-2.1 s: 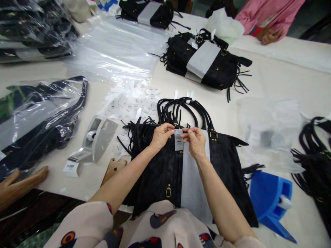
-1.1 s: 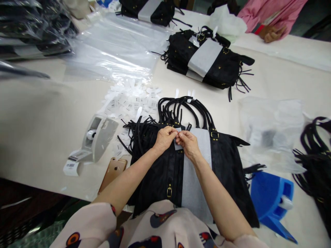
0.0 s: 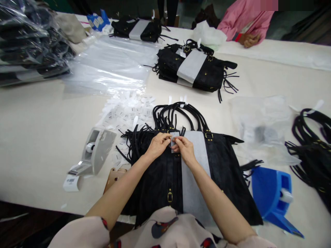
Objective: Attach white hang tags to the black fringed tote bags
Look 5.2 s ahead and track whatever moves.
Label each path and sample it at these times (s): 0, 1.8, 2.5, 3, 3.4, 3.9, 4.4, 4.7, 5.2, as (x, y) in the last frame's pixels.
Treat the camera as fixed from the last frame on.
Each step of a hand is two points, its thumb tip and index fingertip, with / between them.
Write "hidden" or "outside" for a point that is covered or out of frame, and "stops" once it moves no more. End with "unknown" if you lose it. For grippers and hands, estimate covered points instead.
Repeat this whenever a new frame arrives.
grey rectangular hang tag: (175, 142) (159, 149) stops
white barcode hang tag: hidden hidden (245, 157) (224, 144) (212, 146) (183, 146) (179, 151) stops
left hand: (168, 139)/(171, 137) (173, 147)/(178, 137) (174, 147)/(178, 137) (197, 144)/(196, 127) (195, 149)/(194, 148) (179, 143)/(179, 144) (169, 131)/(171, 130) stops
right hand: (177, 139)/(176, 139) (235, 162)/(233, 161) (255, 155)/(260, 160) (236, 142)/(236, 140) (220, 143)/(221, 142) (175, 146)/(175, 134) (173, 133)/(174, 135) (172, 132)/(175, 135) (174, 132)/(177, 133)

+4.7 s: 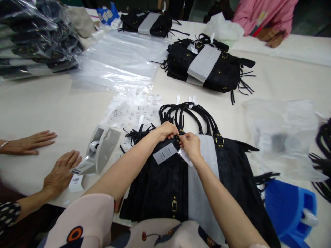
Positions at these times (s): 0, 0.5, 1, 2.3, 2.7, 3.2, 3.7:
white barcode hang tag: (186, 157) (186, 157) (183, 155) (185, 145) (180, 146) (176, 148) (172, 145)
left hand: (176, 135)/(178, 133) (175, 135)/(178, 133) (178, 138)/(182, 137) (170, 129)/(168, 130) (166, 141)/(164, 140) (171, 162)/(173, 153) (175, 158)/(171, 156)
right hand: (179, 135)/(182, 139) (182, 136)/(185, 137) (182, 136)/(185, 138) (183, 147)/(186, 141) (183, 149)/(186, 149) (175, 151)/(179, 150) (173, 147)/(173, 146)

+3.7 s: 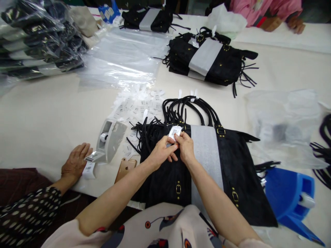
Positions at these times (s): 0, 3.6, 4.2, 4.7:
black fringed tote bag with grey paper band: hidden (190, 174) (194, 171) (194, 179)
right hand: (176, 135)/(177, 135) (198, 156)/(198, 149) (242, 178)/(243, 181) (239, 191)/(240, 193)

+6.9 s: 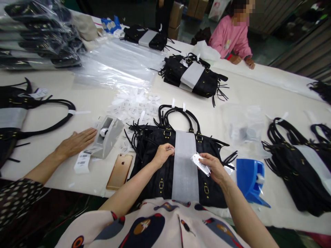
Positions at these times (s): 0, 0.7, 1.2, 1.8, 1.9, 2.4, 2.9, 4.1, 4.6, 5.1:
white barcode hang tag: (202, 164) (196, 162) (191, 163) (176, 146) (177, 145) hidden hidden hidden hidden hidden
left hand: (175, 151)/(175, 151) (180, 150)/(183, 150) (174, 150)/(175, 152) (164, 136)/(166, 134) (162, 132)/(164, 132) (166, 133)/(167, 130) (165, 133)/(167, 130) (163, 132)/(166, 131) stops
right hand: (199, 160)/(199, 158) (196, 157)/(195, 155) (192, 160)/(191, 157) (174, 140)/(174, 144) (174, 135)/(174, 139) (172, 133)/(173, 139) (169, 132)/(168, 135) (169, 133)/(166, 134) unknown

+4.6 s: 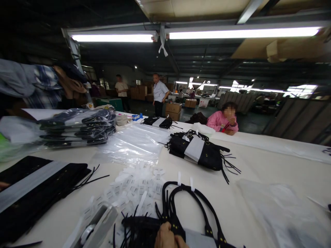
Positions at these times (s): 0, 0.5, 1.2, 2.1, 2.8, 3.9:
white barcode hang tag: hidden hidden outside outside outside (182, 223)
left hand: (168, 234)/(173, 229) (170, 240)/(170, 229) (166, 244)/(166, 239) outside outside (142, 189)/(147, 183)

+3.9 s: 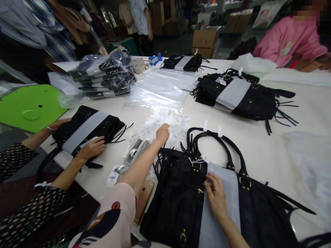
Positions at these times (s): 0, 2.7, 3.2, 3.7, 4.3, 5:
left hand: (167, 131)/(171, 127) (161, 113)/(159, 117) (169, 106)/(169, 106) (210, 138)/(211, 138) (195, 167)/(192, 163) (192, 161)/(196, 162)

